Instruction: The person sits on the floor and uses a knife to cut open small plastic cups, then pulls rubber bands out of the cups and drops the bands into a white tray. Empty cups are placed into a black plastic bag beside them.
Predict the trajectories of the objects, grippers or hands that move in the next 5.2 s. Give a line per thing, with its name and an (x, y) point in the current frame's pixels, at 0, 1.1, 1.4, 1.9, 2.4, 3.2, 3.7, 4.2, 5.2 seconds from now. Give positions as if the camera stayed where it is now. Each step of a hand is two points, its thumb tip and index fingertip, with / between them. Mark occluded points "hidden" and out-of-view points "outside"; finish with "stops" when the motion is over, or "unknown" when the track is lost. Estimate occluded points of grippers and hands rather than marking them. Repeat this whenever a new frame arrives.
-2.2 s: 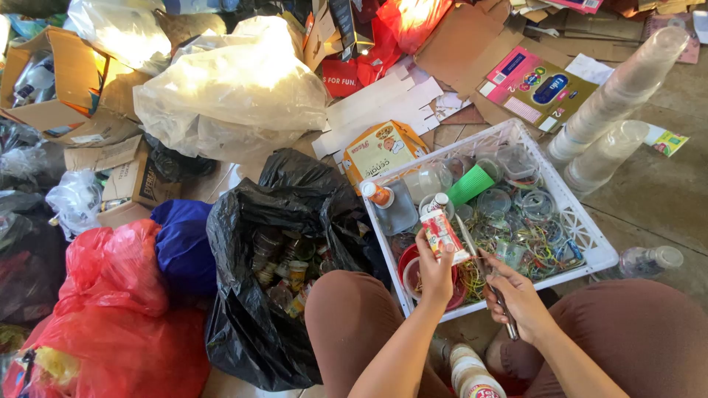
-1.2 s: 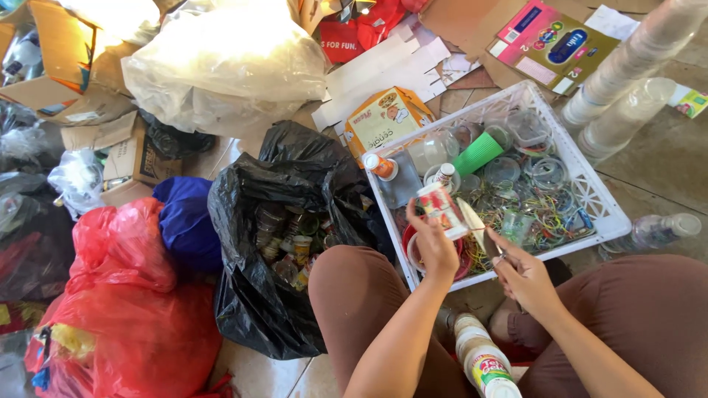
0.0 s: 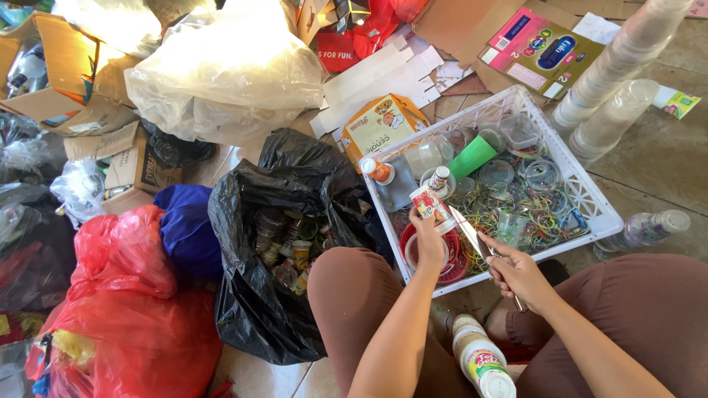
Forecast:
kitchen knife: (482, 250) (492, 249) (490, 250) (487, 253) (519, 253) (522, 267) (510, 260) (482, 250) (495, 245)
white plastic cup with red label: (433, 210) (446, 211) (444, 211) (442, 212) (448, 213) (481, 221) (459, 223) (486, 375) (501, 353)
left hand: (429, 214)/(419, 202) (450, 217)/(434, 210) (449, 215)/(427, 207) (448, 214)/(421, 207) (454, 217)/(427, 208) (494, 241)/(456, 212) (473, 245)/(431, 212) (478, 373)/(484, 339) (332, 268)/(327, 249)
right hand: (489, 262)/(482, 233) (495, 255)/(490, 228) (494, 255)/(489, 230) (492, 257)/(483, 233) (508, 240)/(500, 230) (502, 244)/(499, 242) (490, 257)/(497, 239) (476, 263)/(488, 244) (506, 271)/(505, 250)

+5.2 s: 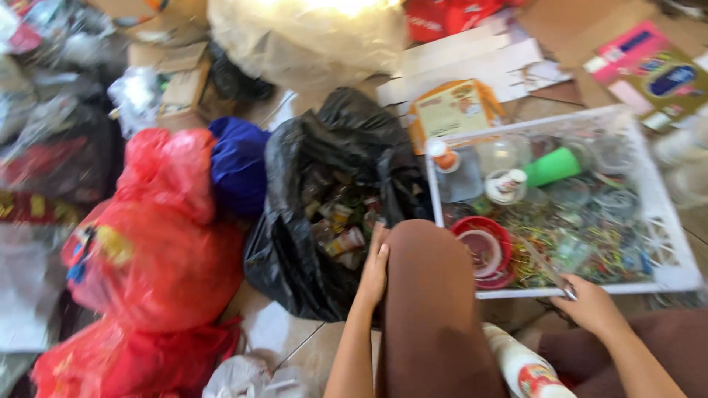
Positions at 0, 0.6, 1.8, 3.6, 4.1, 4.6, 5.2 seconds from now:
kitchen knife: (548, 270) (571, 262) (578, 281) hidden (702, 300) outside (698, 359)
white plastic cup with orange label: hidden hidden hidden (349, 195) (516, 289) (680, 381) (554, 297)
left hand: (385, 245)/(381, 224) (407, 269)/(408, 264) (391, 277)/(391, 271) (350, 209)/(349, 204) (482, 326)/(501, 316) outside (566, 314)/(572, 276)
right hand: (552, 299)/(556, 278) (575, 293)/(591, 288) (588, 308)/(601, 301) unknown

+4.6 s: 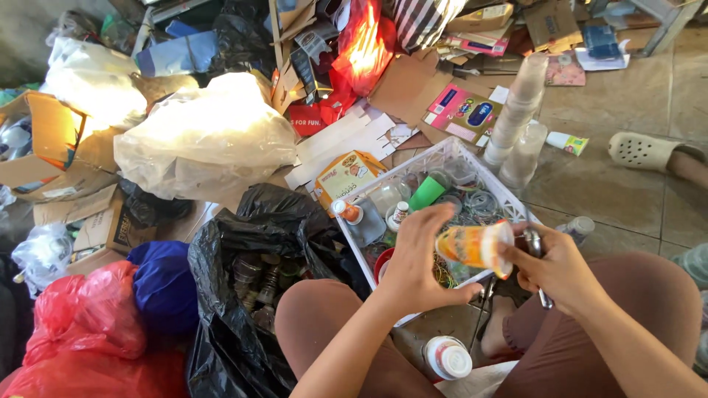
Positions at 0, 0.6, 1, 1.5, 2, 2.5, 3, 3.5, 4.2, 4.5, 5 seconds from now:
kitchen knife: (533, 245) (495, 239) (469, 262) (478, 264) (475, 246) (475, 243) (520, 216) (515, 237) (452, 265) (455, 272) (459, 275)
white plastic cup with orange label: (476, 247) (415, 245) (431, 253) (448, 260) (447, 264) (451, 267) (415, 247) (418, 243) (421, 248) stops
left hand: (477, 281)/(451, 208) (429, 254)/(415, 225) (438, 265)/(435, 233) (451, 274)/(453, 244) (447, 276)/(450, 246) (456, 282)/(455, 249) (427, 245)/(426, 238) (411, 233)/(416, 224) (425, 242)/(425, 230) (417, 242)/(424, 233) (403, 238)/(412, 234)
right hand: (500, 245)/(498, 243) (519, 272)/(525, 241) (491, 274)/(469, 251) (495, 281)/(479, 248) (473, 249)/(469, 239) (478, 244)/(477, 239) (580, 212)/(569, 218) (505, 239)/(505, 239) (438, 270)/(445, 241) (440, 271)/(444, 244) (442, 273)/(446, 250)

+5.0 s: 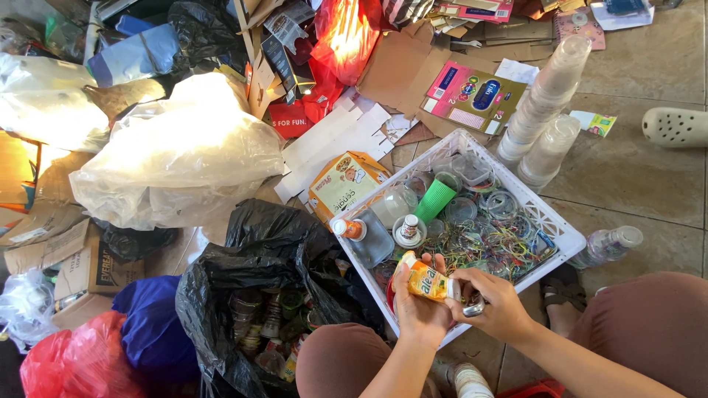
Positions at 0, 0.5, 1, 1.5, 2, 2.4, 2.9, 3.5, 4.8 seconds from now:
kitchen knife: (471, 305) (472, 307) (580, 252) (523, 279) (508, 290) (506, 289) (506, 283) (506, 282) (531, 255)
white plastic cup with orange label: (426, 281) (425, 277) (433, 275) (464, 323) (464, 333) (465, 333) (466, 318) (469, 317) (450, 311)
left hand: (403, 265)/(413, 257) (399, 259)/(408, 252) (445, 264)/(442, 260) (481, 322)/(487, 313) (482, 341)/(490, 338) (485, 345)/(490, 336) (485, 330)/(488, 317) (489, 333)/(489, 310) (460, 342)/(475, 315)
right hand: (451, 303)/(454, 276) (446, 299)/(456, 275) (561, 258)/(566, 249) (586, 227)/(556, 244) (549, 236)/(529, 256) (547, 235)/(526, 257) (547, 238)/(525, 252) (553, 235)/(528, 249) (615, 212)/(588, 223)

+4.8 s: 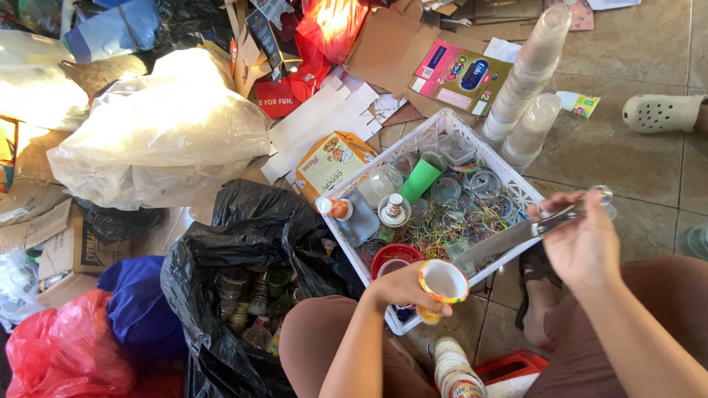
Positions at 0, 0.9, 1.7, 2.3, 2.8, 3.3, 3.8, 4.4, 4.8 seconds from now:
kitchen knife: (520, 233) (548, 166) (495, 216) (531, 183) (526, 186) (479, 209) (460, 222) (475, 243) (463, 234)
white plastic cup with orange label: (439, 289) (443, 260) (457, 252) (482, 231) (486, 226) (470, 248) (457, 263) (452, 263) (400, 239)
left hand: (448, 318)/(463, 293) (452, 273)/(445, 241) (444, 271)/(417, 216) unknown
right hand: (604, 190)/(577, 201) (540, 218)/(563, 188) (476, 241)/(479, 242) (499, 221)/(510, 230) (496, 220)/(511, 231) (470, 247)/(482, 246) (460, 258)/(477, 256) (456, 259)/(475, 250) (482, 257)/(479, 246)

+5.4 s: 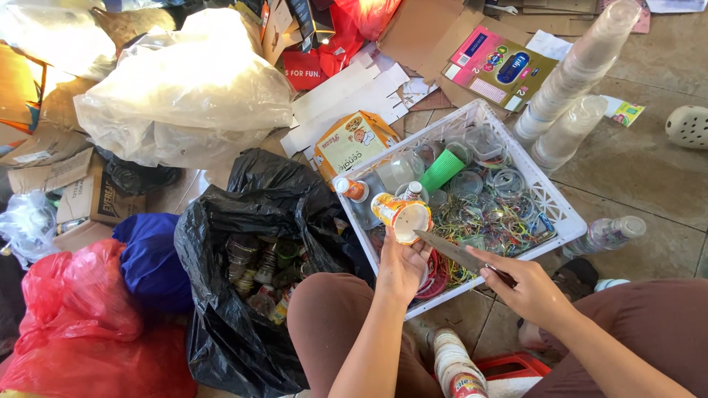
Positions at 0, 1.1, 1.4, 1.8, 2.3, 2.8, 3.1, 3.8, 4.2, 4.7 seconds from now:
kitchen knife: (462, 258) (461, 253) (462, 256) (465, 259) (459, 248) (451, 256) (472, 242) (511, 214) (494, 213) (456, 223)
white plastic cup with orange label: (403, 217) (405, 219) (406, 220) (404, 220) (413, 223) (410, 221) (408, 223) (456, 243) (450, 229) (430, 221)
left hand: (386, 226)/(408, 214) (384, 230)/(407, 212) (384, 231)/(409, 212) (384, 231)/(409, 213) (396, 234)/(421, 218) (395, 233)/(416, 219) (393, 234)/(412, 216) (434, 244)/(454, 236) (435, 245)/(449, 229) (410, 242)/(434, 224)
right hand: (484, 274)/(469, 247) (483, 272)/(471, 246) (484, 275)/(472, 249) (487, 278)/(475, 253) (478, 268)/(469, 241) (469, 276)/(459, 245) (487, 268)/(479, 238) (488, 256)/(498, 240) (479, 250)/(487, 236) (475, 247)/(468, 258)

